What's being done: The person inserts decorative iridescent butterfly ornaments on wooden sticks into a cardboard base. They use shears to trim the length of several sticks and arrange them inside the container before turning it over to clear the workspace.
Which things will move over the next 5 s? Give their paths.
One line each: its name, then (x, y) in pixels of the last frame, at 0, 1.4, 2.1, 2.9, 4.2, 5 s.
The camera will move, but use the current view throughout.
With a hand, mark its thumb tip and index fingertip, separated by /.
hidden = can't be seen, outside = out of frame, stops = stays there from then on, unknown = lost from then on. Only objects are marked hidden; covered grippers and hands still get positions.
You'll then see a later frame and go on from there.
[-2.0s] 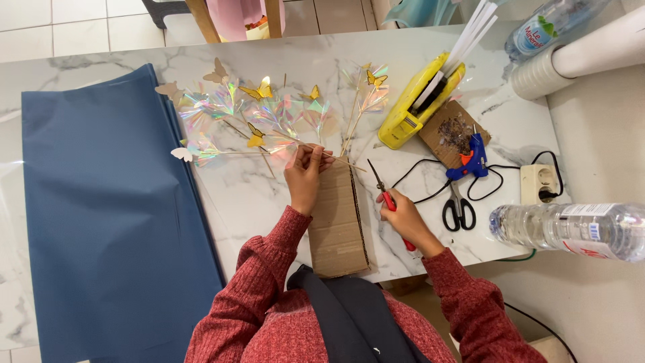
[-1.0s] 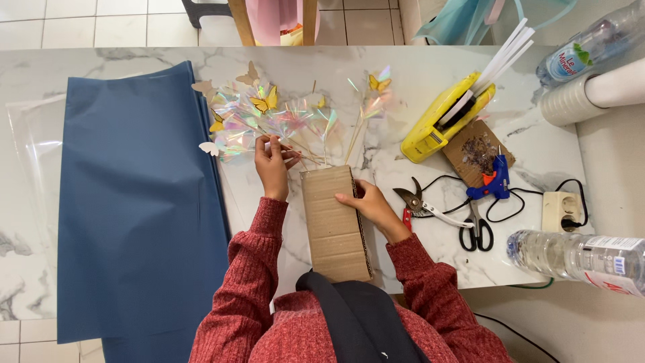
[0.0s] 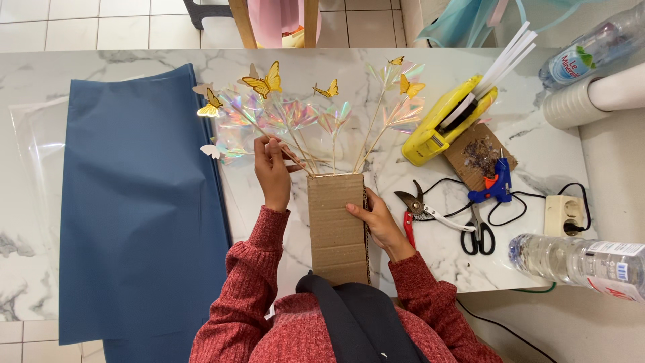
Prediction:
brown cardboard base: (338, 228) (337, 229) (353, 208) (353, 214) (335, 231) (334, 232)
iridescent butterfly stick: (250, 122) (261, 137) (306, 96) (304, 108) (236, 148) (235, 147)
iridescent butterfly stick: (232, 109) (232, 109) (232, 109) (252, 117) (269, 76) (277, 74)
left hand: (271, 141)/(279, 141) (287, 157)/(296, 165) (275, 157)/(276, 155) (278, 152)/(272, 153) (290, 123)/(292, 121) (299, 138)/(303, 133)
right hand: (343, 203)/(346, 184) (342, 205)/(344, 187) (364, 180)/(372, 165) (366, 184)/(369, 172) (344, 216)/(346, 184) (345, 215)/(346, 185)

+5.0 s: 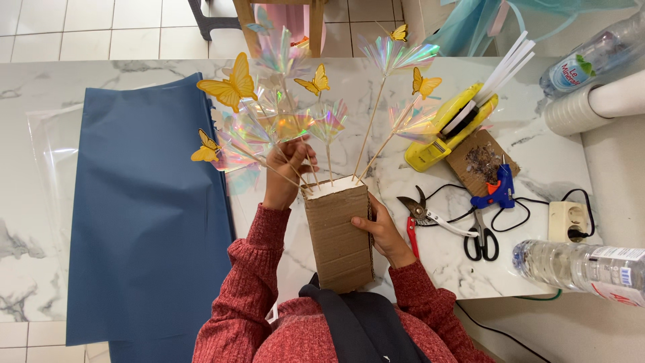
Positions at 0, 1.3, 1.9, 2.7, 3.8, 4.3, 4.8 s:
brown cardboard base: (339, 236) (340, 237) (339, 236) (344, 236) (361, 212) (351, 222) (345, 224)
iridescent butterfly stick: (243, 151) (244, 152) (243, 152) (255, 149) (297, 113) (285, 121) (270, 126)
iridescent butterfly stick: (284, 81) (279, 98) (280, 101) (293, 100) (318, 87) (308, 97) (301, 86)
left hand: (304, 142)/(308, 138) (307, 162)/(312, 162) (301, 162)/(313, 163) (330, 207)/(324, 176) (308, 173)/(306, 158) (287, 149)/(283, 149) (288, 152)/(289, 146)
right hand: (349, 218)/(350, 189) (347, 219)/(349, 191) (347, 221)/(352, 189) (361, 167)/(355, 174) (364, 172)/(375, 156) (354, 181)/(363, 165) (350, 185)/(364, 167)

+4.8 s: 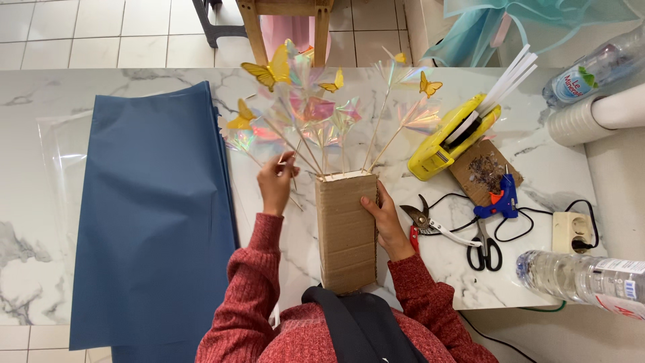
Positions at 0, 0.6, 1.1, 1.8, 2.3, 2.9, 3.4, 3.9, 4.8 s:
brown cardboard base: (348, 232) (345, 238) (344, 238) (339, 241) (342, 242) (341, 237) (309, 227) (300, 234) (315, 224)
iridescent butterfly stick: (274, 134) (266, 142) (264, 142) (246, 155) (245, 156) (259, 150) (201, 173) (183, 191) (220, 171)
iridescent butterfly stick: (305, 96) (297, 101) (297, 100) (282, 107) (284, 106) (291, 115) (220, 130) (196, 140) (237, 136)
iridescent butterfly stick: (266, 127) (231, 96) (230, 107) (321, 105) (345, 110) (368, 118) (363, 139) (372, 138) (372, 138)
left hand: (292, 160)/(292, 154) (277, 147)/(269, 143) (281, 152)/(277, 148) (329, 160)/(329, 154) (341, 169)/(338, 165) (312, 188)/(322, 181) (279, 195)/(274, 186) (266, 204)/(254, 189) (282, 186)/(264, 182)
right hand: (353, 193)/(366, 175) (352, 204)/(358, 182) (351, 206)/(357, 183) (352, 206)/(353, 184) (347, 158)/(338, 154) (353, 163)/(350, 159) (359, 174)/(358, 173) (295, 167)/(295, 162) (362, 193)/(359, 184)

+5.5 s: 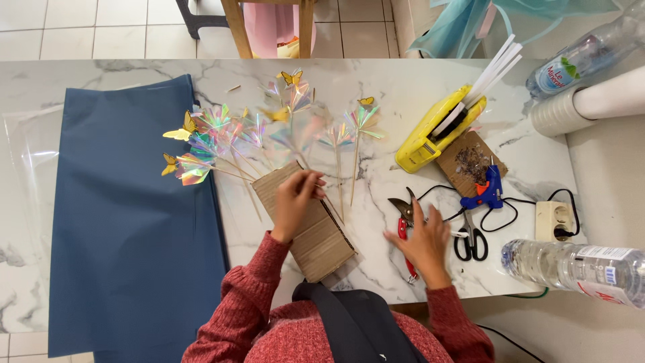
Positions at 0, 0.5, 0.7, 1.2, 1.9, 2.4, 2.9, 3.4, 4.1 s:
red and white pruning shears: (410, 216) (410, 217) (391, 217) (378, 217) (381, 236) (379, 232) (379, 228) (383, 226) (396, 240)
iridescent butterfly stick: (298, 149) (254, 153) (258, 143) (300, 151) (338, 160) (321, 152) (319, 151) (323, 144) (346, 140)
left hand: (313, 176)/(320, 175) (267, 155)/(277, 155) (291, 150)/(298, 149) (328, 167)/(335, 167) (353, 179)/(361, 184) (339, 170)/(349, 177) (338, 168)/(348, 175) (344, 165)/(354, 172) (362, 163)/(371, 169)
right hand: (385, 233)/(415, 200) (410, 229)/(418, 212) (382, 238)/(381, 215) (370, 226)/(364, 219) (372, 250)/(370, 243) (370, 250)/(367, 238) (373, 252)/(366, 228) (381, 251)/(379, 244) (400, 272)/(370, 242)

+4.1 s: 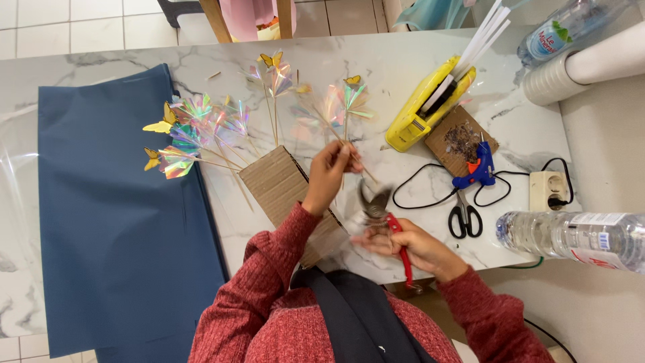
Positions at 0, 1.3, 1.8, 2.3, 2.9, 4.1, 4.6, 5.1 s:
brown cardboard base: (290, 205) (290, 205) (290, 205) (290, 205) (290, 205) (312, 215) (321, 222) (325, 222)
red and white pruning shears: (384, 222) (377, 193) (383, 198) (384, 205) (379, 208) stops
iridescent butterfly stick: (187, 158) (187, 158) (187, 158) (187, 158) (187, 158) (209, 134) (226, 138) (229, 137)
iridescent butterfly stick: (200, 119) (200, 119) (200, 119) (200, 119) (200, 119) (236, 89) (255, 95) (258, 93)
iridescent butterfly stick: (329, 123) (294, 121) (306, 119) (261, 104) (306, 138) (323, 125) (320, 128) (329, 90)
left hand: (346, 146)/(356, 151) (315, 136)/(326, 141) (324, 136)/(335, 143) (287, 120)/(298, 123) (318, 159)/(328, 158) (302, 185)/(256, 162) (315, 195)/(272, 169) (318, 196)/(275, 169)
right hand: (390, 254)/(360, 225) (368, 213)/(364, 202) (371, 221)/(363, 201) (379, 221)/(391, 197) (351, 185)/(343, 175) (322, 171)/(321, 169) (324, 174)/(325, 170) (327, 138)/(327, 137)

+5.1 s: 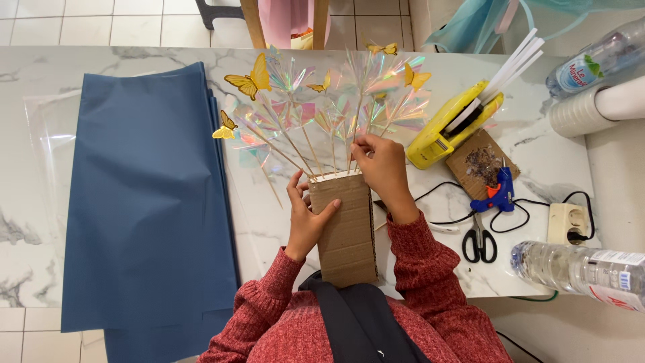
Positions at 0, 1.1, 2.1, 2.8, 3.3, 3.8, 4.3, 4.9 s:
brown cardboard base: (344, 229) (342, 229) (347, 234) (346, 234) (343, 232) (299, 207) (319, 223) (339, 237)
iridescent butterfly stick: (260, 137) (260, 140) (271, 140) (265, 142) (261, 142) (176, 153) (214, 143) (257, 140)
iridescent butterfly stick: (290, 98) (291, 96) (304, 100) (295, 101) (292, 97) (194, 94) (249, 89) (300, 91)
iridescent butterfly stick: hidden hidden hidden hidden hidden (370, 125) (380, 124) (350, 80)
iridescent butterfly stick: (360, 101) (362, 102) (371, 125) (361, 141) (354, 140) (271, 114) (323, 133) (365, 152)
left hand: (338, 203)/(299, 172) (337, 204)/(300, 174) (342, 207)/(305, 178) (340, 206)/(302, 177) (337, 205)/(298, 176) (280, 182)/(232, 168) (310, 201)/(265, 173) (333, 217)/(298, 180)
right hand: (353, 147)/(352, 146) (354, 154)/(354, 153) (357, 165)/(362, 173) (351, 170)/(354, 177) (348, 167)/(351, 169) (363, 166)/(367, 165) (370, 161)/(372, 154) (356, 158)/(339, 154)

